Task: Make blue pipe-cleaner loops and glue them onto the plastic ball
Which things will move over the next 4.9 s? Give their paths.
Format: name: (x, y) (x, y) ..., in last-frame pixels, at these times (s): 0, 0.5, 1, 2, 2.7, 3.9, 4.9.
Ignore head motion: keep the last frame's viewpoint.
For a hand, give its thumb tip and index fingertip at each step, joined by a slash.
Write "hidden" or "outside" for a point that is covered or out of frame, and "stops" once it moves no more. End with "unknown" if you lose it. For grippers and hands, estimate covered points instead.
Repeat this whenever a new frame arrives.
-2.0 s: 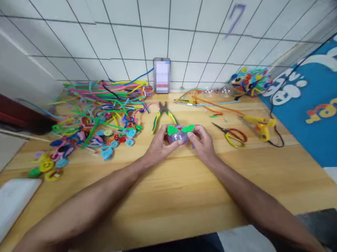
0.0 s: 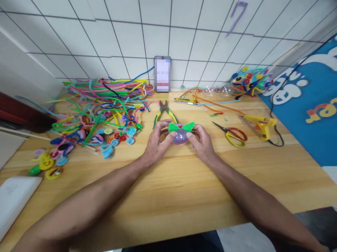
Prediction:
purple plastic ball with green ears: (180, 135) (179, 135) (178, 134) (186, 141) (179, 133) stops
left hand: (176, 132)/(171, 127) (175, 130)/(172, 131) (183, 138)/(175, 126) (196, 159)/(218, 159) (180, 138)/(167, 123) (182, 139)/(174, 127) (178, 138)/(176, 133)
right hand: (187, 132)/(186, 129) (187, 132)/(186, 129) (194, 129)/(192, 124) (174, 215)/(164, 177) (194, 122)/(193, 120) (188, 124)/(188, 126) (183, 141)/(183, 127)

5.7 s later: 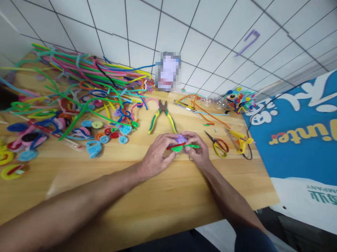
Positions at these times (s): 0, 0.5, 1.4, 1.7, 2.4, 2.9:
left hand: (175, 151)/(179, 146) (176, 155)/(179, 149) (174, 153)/(177, 151) (172, 156)/(178, 150) (177, 141)/(172, 137) (180, 150)/(174, 136)
right hand: (185, 146)/(185, 147) (184, 149)/(186, 148) (180, 156)/(183, 143) (177, 161)/(182, 141) (184, 147)/(187, 140) (186, 142)/(186, 143)

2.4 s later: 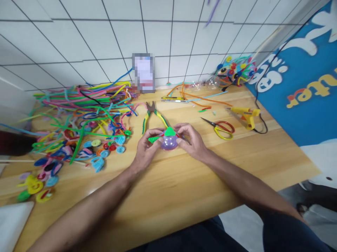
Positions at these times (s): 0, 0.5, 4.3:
purple plastic ball with green ears: (168, 141) (170, 142) (165, 134)
left hand: (165, 138)/(162, 135) (171, 146)/(164, 133) (204, 194)/(200, 173)
right hand: (176, 141)/(177, 134) (177, 136)/(178, 137) (147, 178)/(134, 177)

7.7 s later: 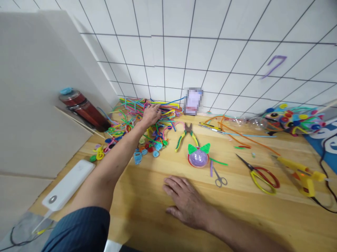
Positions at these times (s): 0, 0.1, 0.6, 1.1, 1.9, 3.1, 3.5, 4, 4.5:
left hand: (159, 111)/(161, 105) (160, 109)/(161, 109) (163, 110)/(167, 103) (166, 108)/(165, 108) (165, 111)/(165, 109) unknown

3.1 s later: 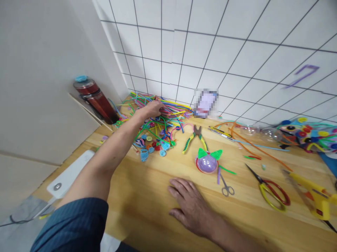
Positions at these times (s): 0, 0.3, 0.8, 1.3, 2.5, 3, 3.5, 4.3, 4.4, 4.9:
right hand: (168, 214)/(166, 189) (168, 214)/(166, 189) (168, 214)/(166, 189) (168, 214)/(166, 188) (168, 214)/(166, 189) (166, 214)/(165, 188) (167, 214)/(165, 189) (189, 151)/(183, 145) (186, 123)/(182, 121) (176, 105)/(176, 109)

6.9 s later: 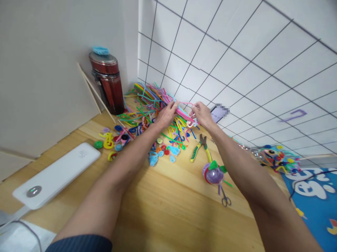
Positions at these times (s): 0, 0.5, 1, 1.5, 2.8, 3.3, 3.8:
bundle of multicolored pipe cleaners: (169, 104) (169, 105) (169, 105) (170, 105) (169, 102) (196, 127) (196, 127)
single pink pipe cleaner: (182, 102) (179, 99) (179, 95) (180, 103) (227, 187) (232, 200) (249, 203)
left hand: (174, 114)/(179, 103) (175, 114)/(179, 113) (174, 114)/(178, 113) (175, 114)/(178, 109) (171, 101)/(171, 93) (224, 148)/(219, 146) (221, 183)/(205, 178)
right hand: (192, 108)/(192, 110) (188, 107)/(189, 109) (181, 103)/(185, 106) (195, 108)/(193, 111) (266, 214)/(259, 215) (265, 226)/(253, 222) (269, 239)/(260, 231)

